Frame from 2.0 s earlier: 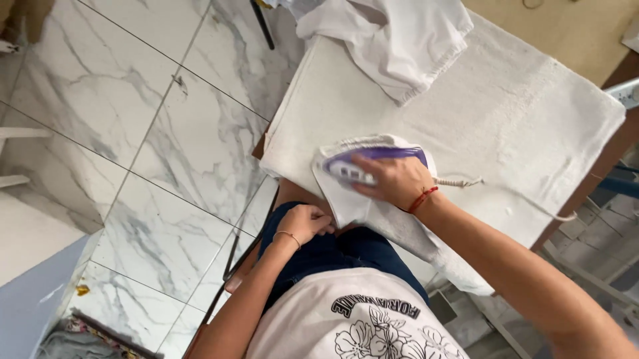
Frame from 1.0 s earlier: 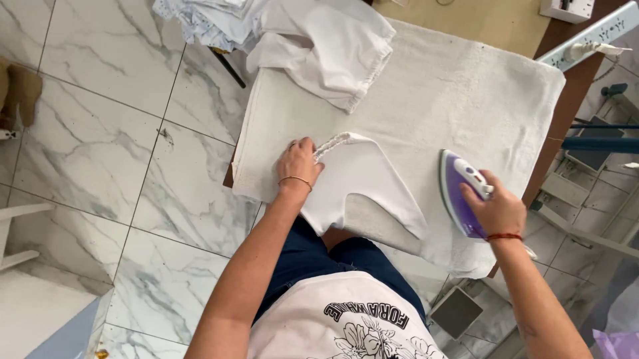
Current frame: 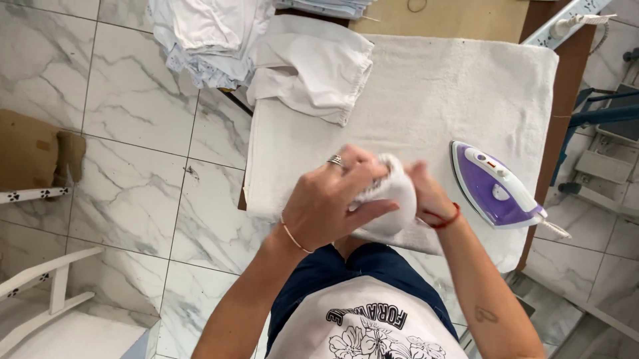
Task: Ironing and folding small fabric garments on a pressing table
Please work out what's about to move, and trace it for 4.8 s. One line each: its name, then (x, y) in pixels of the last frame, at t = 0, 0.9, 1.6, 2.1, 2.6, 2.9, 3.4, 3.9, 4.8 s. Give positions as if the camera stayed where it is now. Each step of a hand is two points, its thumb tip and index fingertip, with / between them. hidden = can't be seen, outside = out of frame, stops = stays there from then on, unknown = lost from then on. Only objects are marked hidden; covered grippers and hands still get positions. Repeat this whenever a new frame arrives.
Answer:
small plain white baby pants: (389, 199) (363, 204) (367, 197) (369, 200) (350, 200) (345, 199) (342, 195) (344, 195) (349, 199)
left hand: (395, 206)/(387, 178) (308, 187)/(295, 190) (358, 211)/(354, 182) (322, 197)/(301, 194) (300, 185)/(287, 190) (306, 189)/(295, 187) (305, 195)/(305, 181) (301, 201)/(308, 197) (296, 201)/(277, 196)
right hand: (408, 171)/(367, 182) (430, 212)/(435, 204) (365, 216)/(374, 189) (329, 234)/(331, 198) (347, 218)/(346, 205) (336, 225)/(332, 199) (337, 225)/(332, 196) (340, 228)/(325, 201) (379, 235)/(377, 210)

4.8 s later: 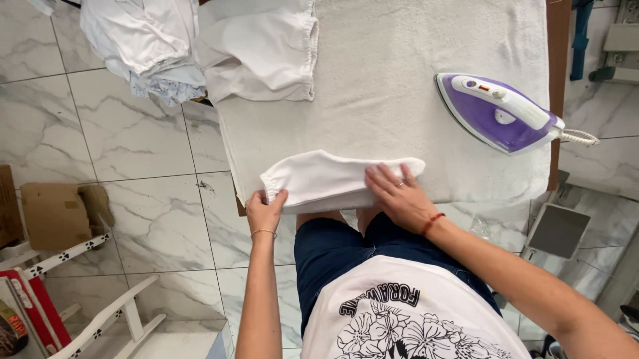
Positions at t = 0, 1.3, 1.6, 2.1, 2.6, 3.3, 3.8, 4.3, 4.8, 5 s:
small plain white baby pants: (337, 177) (374, 168) (370, 170) (355, 92) (265, 49) hidden hidden hidden (294, 68) (294, 68)
white baby pants with patterned feet: hidden hidden hidden hidden hidden (243, 117) (237, 121) (148, 122) (28, 210) (212, 194)
left hand: (288, 193)/(270, 194) (364, 185)/(346, 154) (368, 183)/(354, 179) (292, 119)/(266, 102) (201, 238)/(191, 235) (245, 180)/(248, 180) (273, 137)/(270, 134) (217, 140)/(218, 145) (175, 260)/(175, 262) (196, 209)/(218, 235)
right hand: (378, 203)/(366, 180) (395, 178)/(401, 149) (393, 179)/(406, 142) (368, 109)/(374, 96) (313, 96)/(335, 53) (234, 125)/(229, 112) unknown

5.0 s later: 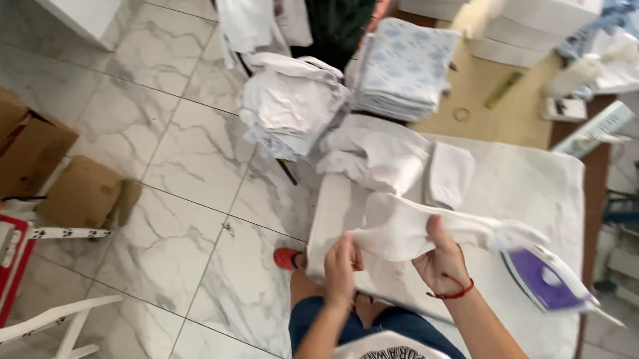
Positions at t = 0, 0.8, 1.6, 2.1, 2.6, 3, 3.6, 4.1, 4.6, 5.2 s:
white baby pants with patterned feet: (414, 227) (409, 254) (397, 238) (351, 202) (383, 133) (382, 146) stops
small plain white baby pants: (288, 105) (288, 105) (288, 105) (288, 105) (288, 105) (288, 105) (310, 77) (425, 244) (499, 215) (483, 191)
left hand: (346, 235)/(352, 262) (387, 269)/(386, 248) (376, 232)/(374, 227) (309, 209)/(312, 197) (272, 167)/(273, 163) (275, 127)/(279, 116) (302, 102)/(304, 98) (456, 238)/(452, 200) (542, 231)/(545, 194) (559, 149)/(554, 142)
right hand: (438, 216)/(409, 211) (438, 309)/(440, 314) (412, 239)/(406, 242) (346, 210)/(344, 186) (407, 150)/(417, 143) (376, 179)/(380, 168) (344, 159)/(362, 130) (415, 250)/(442, 215) (480, 272)/(489, 229) (512, 245)/(517, 232)

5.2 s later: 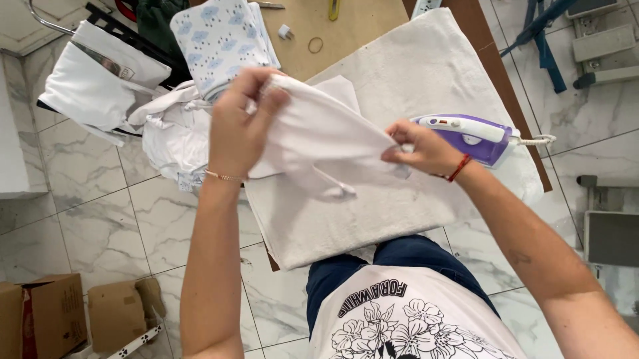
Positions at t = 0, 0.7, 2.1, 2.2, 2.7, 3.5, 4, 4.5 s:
purple and white steam iron: (469, 137) (469, 137) (381, 196) (378, 195) (374, 193) (433, 186) (373, 188) (384, 190)
small plain white baby pants: (324, 135) (360, 181) (346, 174) (343, 171) (345, 171) (347, 182) (343, 171) (345, 177)
left hand: (283, 93)/(282, 86) (317, 217)/(320, 204) (314, 183)/(311, 183) stops
right hand: (386, 158)/(384, 144) (473, 166)/(468, 165) (354, 208)/(348, 191) (349, 205)/(345, 188) (350, 201)/(346, 184) (408, 198)/(403, 180) (351, 200)/(349, 182) (367, 205)/(362, 187)

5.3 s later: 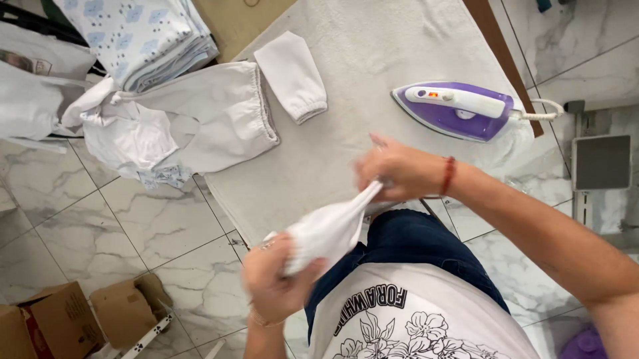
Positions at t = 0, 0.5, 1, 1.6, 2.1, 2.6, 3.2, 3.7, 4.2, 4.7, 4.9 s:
purple and white steam iron: (455, 109) (455, 109) (424, 140) (328, 158) (352, 172) (305, 167) (310, 163) (300, 172) (296, 184) (318, 159) (378, 138)
small plain white baby pants: (324, 231) (314, 174) (308, 177) (292, 188) (293, 183) (287, 197) (294, 196) (294, 200) (289, 201) (294, 198) (298, 182)
left hand: (317, 252)/(289, 265) (277, 159)/(266, 162) (276, 149)/(274, 154) (264, 155)/(256, 151) (295, 207)/(294, 214) (274, 223)/(283, 229) (312, 232)/(312, 237) (313, 233)/(317, 238) (314, 234)/(318, 238) (279, 229)/(276, 233) (266, 197)/(246, 195)
right hand: (369, 198)/(372, 194) (417, 150)/(412, 142) (414, 147)/(410, 121) (314, 173)/(308, 149) (345, 181)/(335, 157) (298, 183)/(284, 166) (309, 194)/(288, 187) (290, 198)/(274, 185) (286, 214)/(268, 205) (303, 176)/(293, 153) (357, 139)/(362, 114)

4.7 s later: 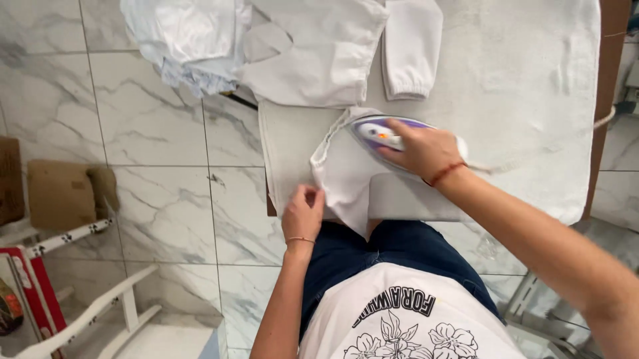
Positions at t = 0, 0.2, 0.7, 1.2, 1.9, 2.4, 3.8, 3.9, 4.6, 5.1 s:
purple and white steam iron: (401, 141) (463, 148) (531, 146) stops
small plain white baby pants: (351, 168) (366, 154) (417, 175) (392, 194) (365, 173) (354, 173) (395, 180) (402, 177) (398, 173) (398, 178)
left hand: (323, 191)/(315, 193) (328, 153)/(303, 140) (405, 186)/(396, 172) (370, 182)/(337, 157) (302, 175)/(285, 175) (302, 168)/(284, 172) (403, 220)/(388, 192) (412, 212)/(412, 200) (394, 215)/(405, 200) (397, 216)/(381, 220)
right hand: (382, 151)/(386, 123) (454, 140)/(468, 119) (422, 196)/(440, 144) (447, 217)/(446, 208) (447, 176)/(453, 173) (359, 154)/(367, 150) (425, 176)/(403, 161) (423, 186)/(423, 168) (420, 175)/(442, 165) (414, 188)/(439, 192)

